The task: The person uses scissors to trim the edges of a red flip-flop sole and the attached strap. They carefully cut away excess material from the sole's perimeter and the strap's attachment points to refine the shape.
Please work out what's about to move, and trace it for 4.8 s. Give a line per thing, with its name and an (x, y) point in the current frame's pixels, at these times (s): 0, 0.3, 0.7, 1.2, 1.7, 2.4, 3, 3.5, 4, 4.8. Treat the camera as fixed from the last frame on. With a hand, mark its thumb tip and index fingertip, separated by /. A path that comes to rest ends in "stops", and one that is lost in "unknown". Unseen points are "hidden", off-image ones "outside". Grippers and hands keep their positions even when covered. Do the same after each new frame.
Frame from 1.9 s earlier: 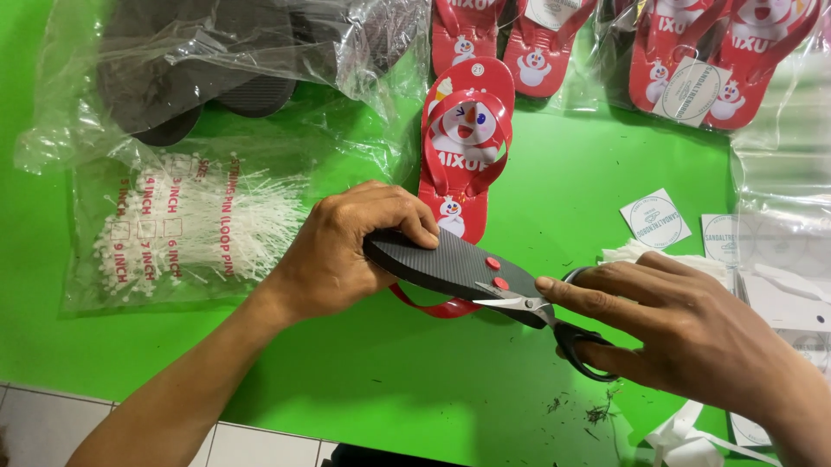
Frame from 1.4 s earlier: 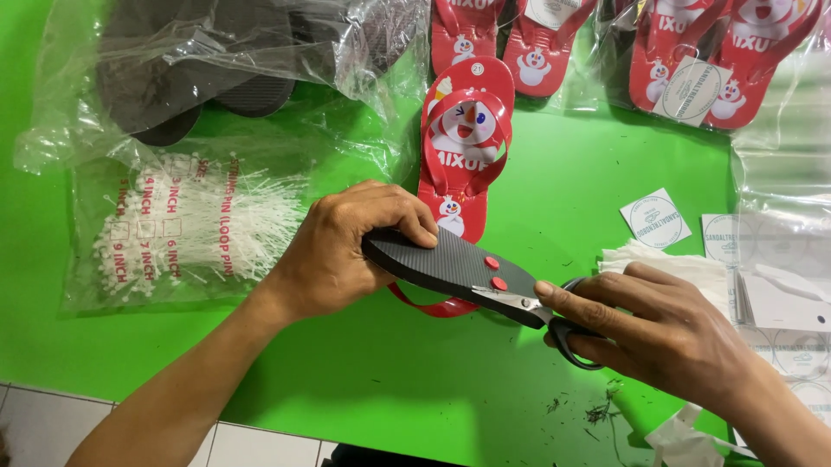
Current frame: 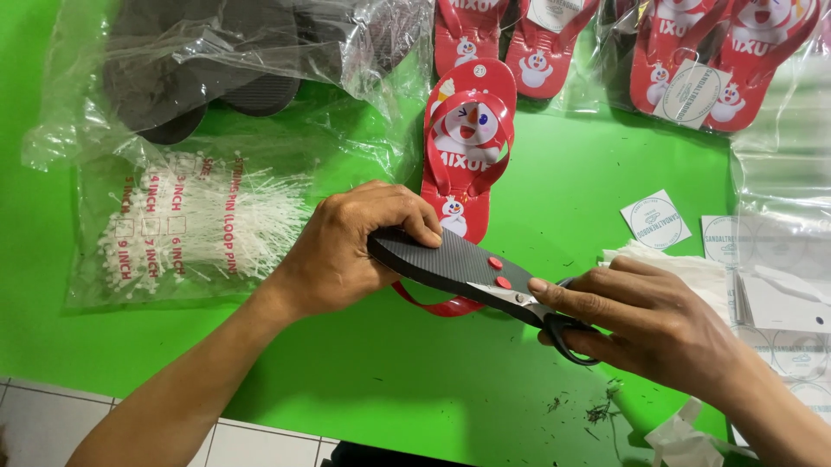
red flip-flop with black ribbed sole: (460, 270) (466, 265) (462, 259) (478, 271) (536, 270) (570, 262) (583, 238) (590, 247) (599, 255) (599, 251)
black-handled scissors: (541, 311) (612, 277) (638, 275) (655, 288) (702, 250) (744, 260) (665, 357) (553, 341) (554, 342) (548, 337)
left hand: (424, 257)/(430, 246) (430, 249)/(432, 244) (448, 258)/(437, 272) (433, 291)/(429, 292) (438, 273)/(418, 209) (462, 295)/(459, 253) (469, 284)/(455, 251) (480, 298)/(460, 270) (484, 304)/(459, 275) (486, 302)/(458, 275)
right hand: (560, 332)/(539, 286) (601, 316)/(610, 257) (623, 316)/(633, 256) (642, 337)/(621, 265) (644, 291)/(661, 242) (672, 273)/(718, 239) (641, 348)/(658, 344) (535, 367)/(556, 318) (533, 371)/(555, 316) (524, 359)/(548, 312)

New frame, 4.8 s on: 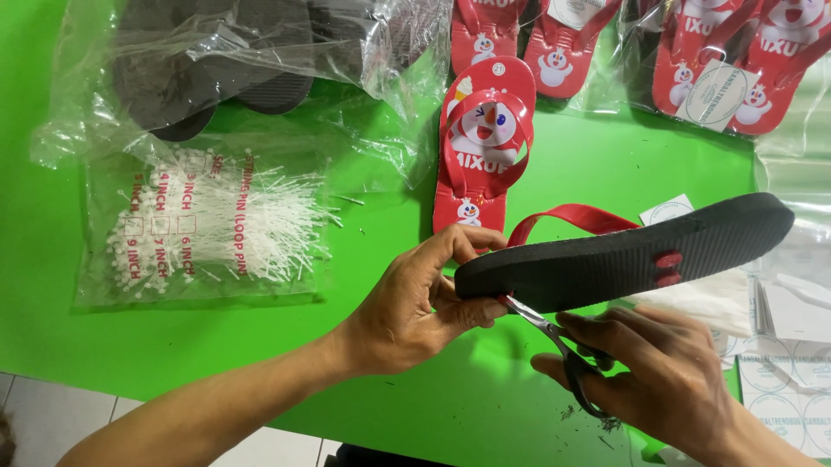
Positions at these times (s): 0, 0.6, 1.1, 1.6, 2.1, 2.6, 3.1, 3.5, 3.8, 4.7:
red flip-flop with black ribbed sole: (623, 259) (618, 255) (616, 252) (615, 253) (591, 243) (554, 259) (533, 270) (510, 307) (521, 306) (525, 294)
black-handled scissors: (564, 344) (566, 338) (565, 338) (566, 337) (596, 331) (573, 271) (515, 292) (564, 326) (599, 310) (622, 277)
left hand: (503, 309)/(475, 281) (503, 308)/(475, 280) (500, 305)/(470, 277) (500, 304)/(470, 277) (493, 288)/(471, 262) (484, 270)/(466, 242) (481, 283)/(453, 240) (503, 334)/(500, 300) (496, 342)/(494, 320) (501, 330)/(515, 282)
right hand: (538, 365)/(565, 319) (541, 354)/(566, 317) (541, 365)/(566, 314) (541, 362)/(564, 313) (558, 346)/(597, 307) (555, 288)/(576, 233) (550, 285)/(511, 253) (521, 329)/(539, 285) (535, 324)/(564, 274) (601, 319)/(610, 258)

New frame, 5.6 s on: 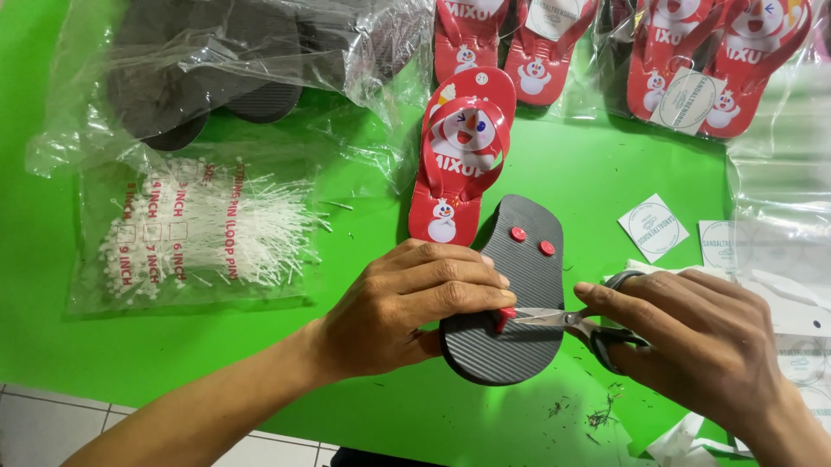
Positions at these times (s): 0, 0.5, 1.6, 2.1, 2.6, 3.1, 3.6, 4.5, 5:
red flip-flop with black ribbed sole: (513, 288) (514, 287) (513, 285) (513, 284) (512, 282) (508, 273) (505, 265) (520, 258) (520, 253)
black-handled scissors: (582, 322) (582, 331) (581, 335) (581, 340) (583, 342) (588, 335) (577, 334) (558, 335) (552, 336)
left hand: (484, 319)/(509, 300) (484, 321)/(513, 307) (488, 320)/(513, 307) (487, 319)/(513, 309) (485, 315)/(514, 310) (486, 313)/(513, 314) (478, 308)/(500, 299) (482, 326)/(475, 314) (494, 313)/(481, 315)
right hand: (587, 320)/(584, 293) (592, 333)/(583, 298) (593, 333)/(583, 303) (605, 339)/(584, 306) (603, 344)/(584, 313) (584, 347)/(586, 317) (561, 354)/(577, 317) (557, 352)/(563, 318) (543, 354)/(560, 317)

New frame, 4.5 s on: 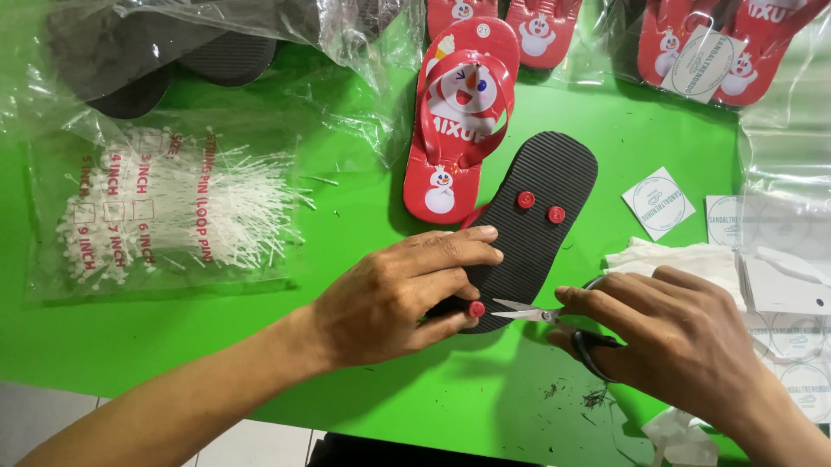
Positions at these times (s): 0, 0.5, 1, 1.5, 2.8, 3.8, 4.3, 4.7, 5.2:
left hand: (477, 311)/(470, 298) (490, 298)/(476, 299) (488, 290)/(490, 281) (490, 292)/(486, 291) stops
right hand: (555, 335)/(563, 300) (541, 338)/(560, 299) (532, 335)/(560, 306) (545, 328)/(560, 307) (525, 346)/(559, 309) (534, 331)/(564, 310) (533, 345)/(560, 315) (528, 347)/(563, 310) (530, 338)/(567, 314)

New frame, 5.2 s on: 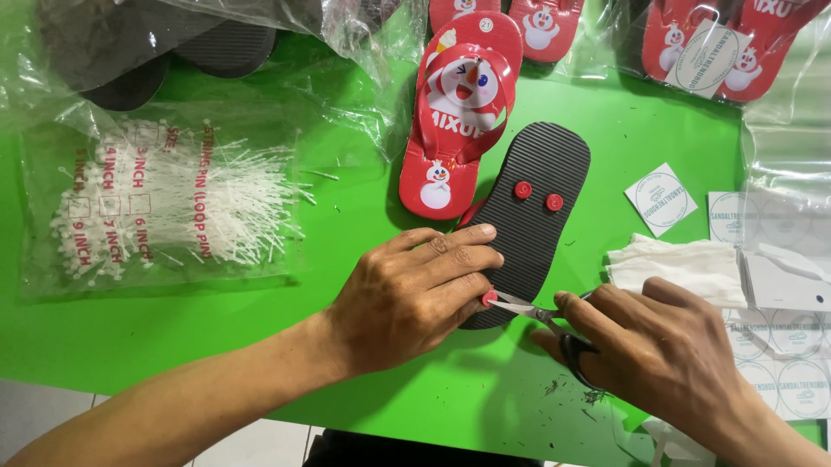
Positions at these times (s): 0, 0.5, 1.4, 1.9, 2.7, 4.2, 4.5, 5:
right hand: (531, 335)/(568, 310) (528, 343)/(562, 308) (525, 346)/(565, 310) (531, 337)/(571, 318) (532, 338)/(567, 312) (542, 318)/(574, 296) (543, 320)/(573, 298) (537, 333)/(567, 315)

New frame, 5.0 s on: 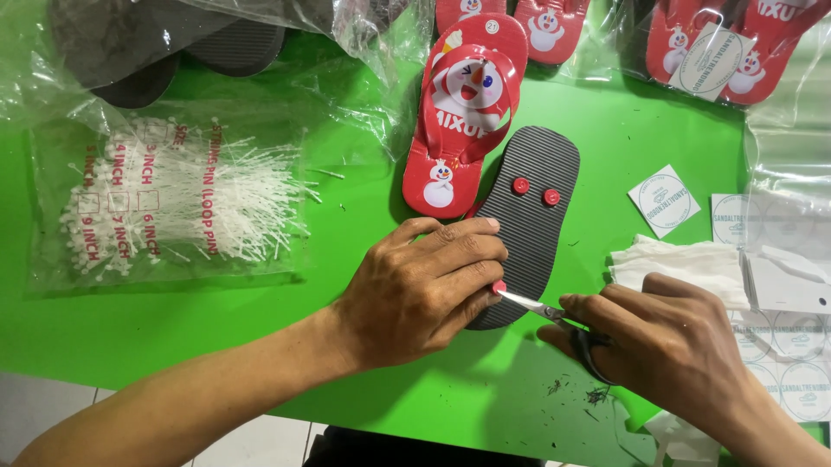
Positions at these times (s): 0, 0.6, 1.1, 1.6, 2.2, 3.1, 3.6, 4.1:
red flip-flop with black ribbed sole: (518, 228) (516, 229) (520, 227) (519, 227) (519, 227) (514, 229) (507, 249) (527, 211)
black-handled scissors: (561, 318) (561, 313) (558, 315) (558, 314) (558, 314) (562, 312) (588, 310) (694, 194)
left hand: (501, 286)/(501, 275) (501, 286)/(498, 277) (498, 287)/(490, 285) (499, 288)/(493, 282) (499, 287)/(494, 282) (498, 288)/(490, 282) (498, 298)/(494, 274) (426, 171)/(456, 172)
right hand: (540, 332)/(569, 315) (544, 327)/(572, 309) (533, 338)/(571, 305) (538, 334)/(570, 310) (535, 338)/(567, 312) (540, 345)/(563, 307) (559, 342)/(569, 288) (623, 232)/(625, 168)

